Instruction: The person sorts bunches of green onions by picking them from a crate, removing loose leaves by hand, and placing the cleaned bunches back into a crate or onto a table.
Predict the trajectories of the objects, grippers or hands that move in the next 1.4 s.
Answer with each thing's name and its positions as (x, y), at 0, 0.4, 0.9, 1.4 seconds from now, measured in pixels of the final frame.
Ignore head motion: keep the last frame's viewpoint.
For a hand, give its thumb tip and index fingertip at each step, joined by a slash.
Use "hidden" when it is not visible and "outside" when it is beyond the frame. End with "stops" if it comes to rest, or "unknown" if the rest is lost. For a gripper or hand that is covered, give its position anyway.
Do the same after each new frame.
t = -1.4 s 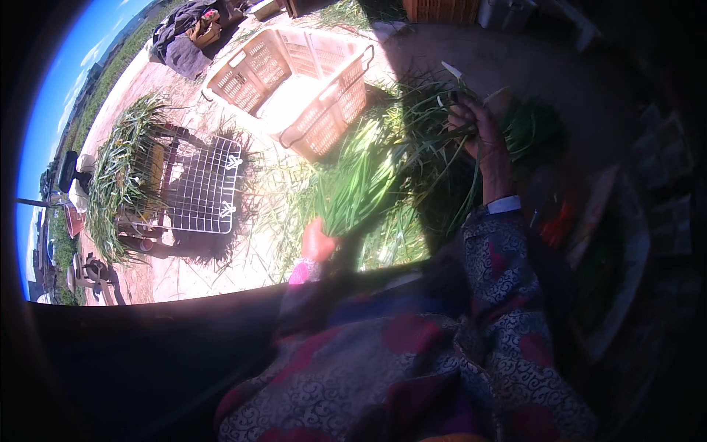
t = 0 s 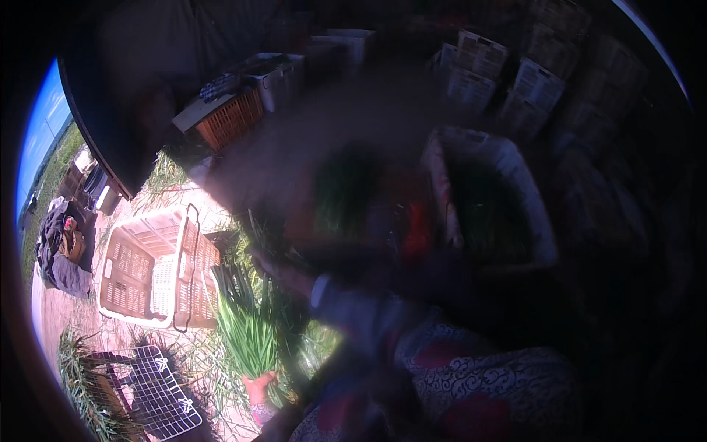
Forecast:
handful of loose onion leaves: (258, 245) (314, 237) (286, 287) (296, 254)
right hand: (260, 241)/(265, 250) (306, 183)/(307, 194) (264, 287)/(266, 284) (272, 248)/(277, 247)

